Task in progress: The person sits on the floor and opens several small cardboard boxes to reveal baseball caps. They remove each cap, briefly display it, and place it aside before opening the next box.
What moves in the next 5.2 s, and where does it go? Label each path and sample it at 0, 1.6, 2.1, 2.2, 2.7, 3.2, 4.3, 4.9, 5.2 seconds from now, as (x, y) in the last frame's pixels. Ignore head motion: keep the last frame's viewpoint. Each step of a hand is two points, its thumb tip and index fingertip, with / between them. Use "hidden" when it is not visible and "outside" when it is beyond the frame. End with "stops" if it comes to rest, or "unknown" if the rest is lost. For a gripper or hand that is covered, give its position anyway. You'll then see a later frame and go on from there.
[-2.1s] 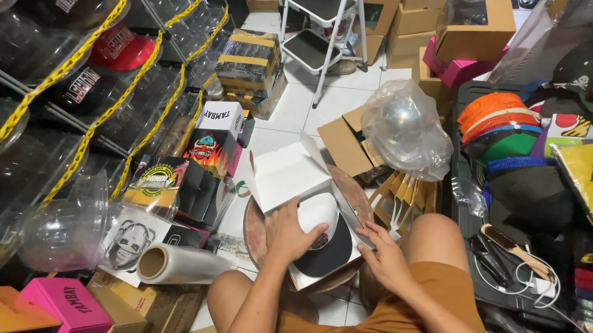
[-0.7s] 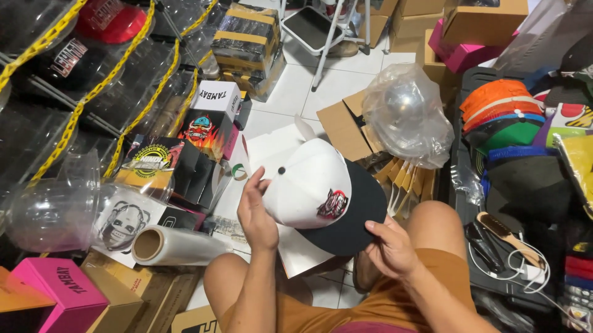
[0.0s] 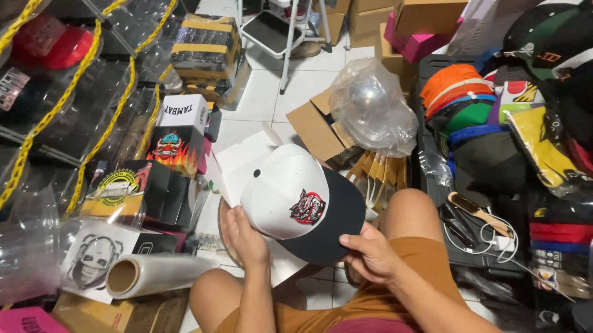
white cap with black brim: (304, 203) outside hidden hidden hidden hidden hidden hidden hidden
Kasolid flame-print cap box: (255, 199) hidden hidden hidden (274, 208) (276, 207) (280, 201) (298, 236) (295, 250)
right hand: (344, 239)/(334, 223) outside outside outside (424, 104)/(418, 88) (282, 147)/(291, 151) (325, 186)/(318, 160) (372, 182)/(359, 165) (341, 241)/(332, 218)

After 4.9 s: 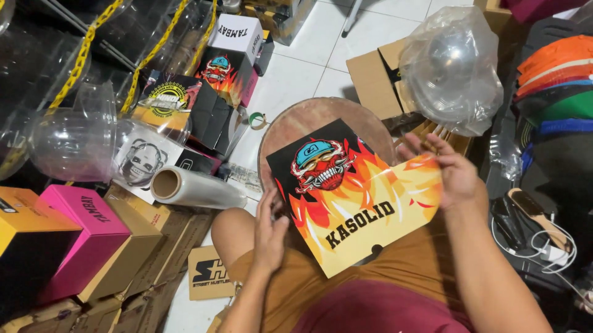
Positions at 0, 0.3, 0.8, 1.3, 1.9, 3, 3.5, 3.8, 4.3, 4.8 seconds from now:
Kasolid flame-print cap box: (343, 199) (336, 211) (319, 192) (317, 187) (307, 203) (308, 195) (308, 199) (303, 196) (301, 175) (303, 167)
left hand: (286, 217)/(277, 188) (294, 236)/(297, 218) (270, 242)/(284, 236) (294, 216)/(254, 174) (288, 181)/(214, 159) (350, 225)/(340, 188) (322, 237)/(323, 245) (255, 203)/(268, 196) (261, 209)/(254, 210) (259, 201)/(265, 206)
right hand: (440, 158)/(431, 135) (387, 214)/(381, 187) (384, 216)/(379, 189) (364, 223)/(366, 179) (354, 178)/(357, 179) (365, 190)/(373, 194) (367, 198)/(371, 187) (351, 169)/(359, 167) (293, 239)/(299, 206) (293, 225)/(298, 194)

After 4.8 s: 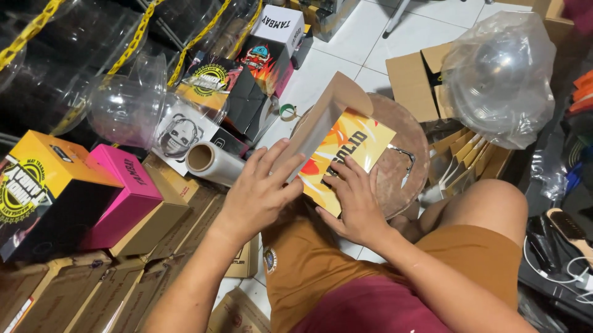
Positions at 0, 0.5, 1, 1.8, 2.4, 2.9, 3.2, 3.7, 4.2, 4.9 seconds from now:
Kasolid flame-print cap box: (335, 150) (340, 148) (344, 143) (347, 142) (347, 152) (350, 154) (352, 159) (350, 165) (341, 164) (326, 163)
left hand: (290, 176)/(295, 182) (306, 181)/(299, 184) (320, 205)/(318, 196) (329, 204)/(321, 198) (351, 209)/(301, 177) (349, 215)/(308, 172) (344, 218)/(317, 178) (325, 216)/(309, 166) (321, 214)/(316, 177) (320, 205)/(302, 182)
right hand: (316, 208)/(325, 178) (321, 207)/(327, 182) (327, 188)/(330, 185) (332, 198)/(338, 197) (380, 146)/(383, 134) (385, 115)/(388, 120) (393, 131)/(398, 132) (386, 144)/(371, 109) (401, 161)/(385, 148) (371, 183)/(374, 180)

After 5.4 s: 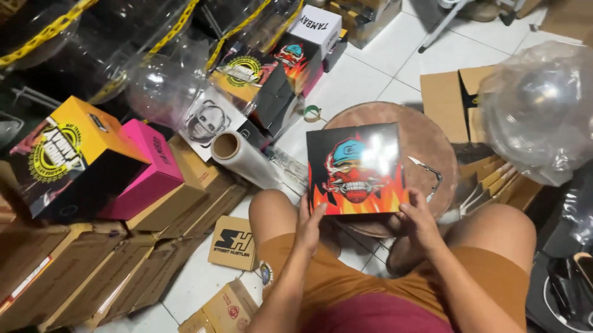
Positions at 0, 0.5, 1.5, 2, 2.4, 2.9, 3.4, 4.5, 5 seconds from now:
Kasolid flame-print cap box: (356, 170) (348, 146) (331, 168) (334, 166) (336, 167) (333, 152) (325, 145) (196, 168) (206, 171)
yellow and black Hindi Tambay box: (76, 159) (76, 159) (89, 164) (83, 136) (96, 140) (91, 155) (99, 163) (256, 259) (269, 258)
left hand: (330, 201)/(307, 189) (270, 225)/(264, 175) (141, 176)/(141, 170) (155, 170)/(134, 162) (151, 181)/(130, 175) (154, 189)/(151, 183) (164, 182)/(159, 175) (285, 315)/(286, 307) (301, 310)/(292, 298)
right hand: (400, 204)/(404, 189) (400, 195)/(390, 161) (381, 198)/(370, 173) (386, 196)/(374, 179) (387, 193)/(374, 180) (386, 180)/(369, 170) (377, 169)/(357, 158) (260, 166)/(246, 160) (271, 176)/(249, 167)

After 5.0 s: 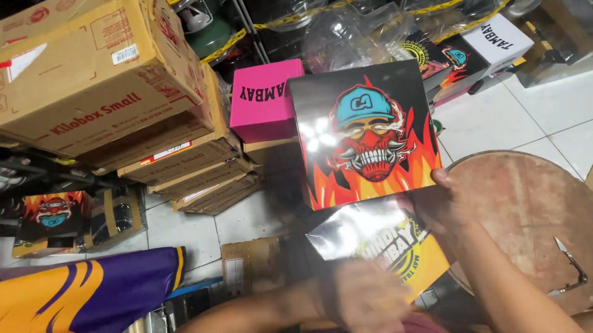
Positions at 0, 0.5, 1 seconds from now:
Kasolid flame-print cap box: (364, 134) (342, 137) (252, 238)
yellow and black Hindi Tambay box: (380, 248) (379, 259) (403, 261)
left hand: (404, 319)/(404, 304) (284, 166)/(265, 124) (218, 255)/(219, 233)
right hand: (436, 177)/(404, 153) (432, 192)/(411, 147) (439, 193)/(435, 169)

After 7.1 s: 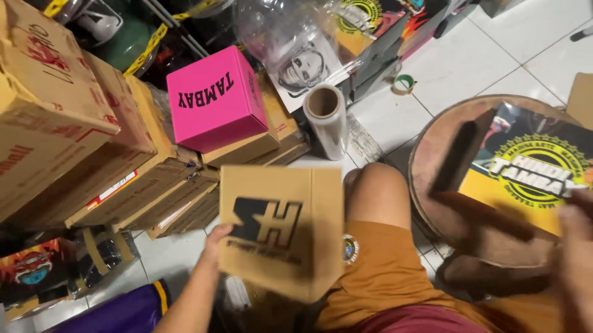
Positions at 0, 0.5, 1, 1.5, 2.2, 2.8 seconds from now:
brown Street Hustler box: (280, 229) (400, 171) (374, 177) (371, 192) (378, 192) (376, 185)
left hand: (229, 233)/(240, 228) (299, 211)/(306, 178) (328, 210)/(301, 196) (317, 223)/(306, 197) (351, 233)/(355, 155) (341, 214)/(358, 150)

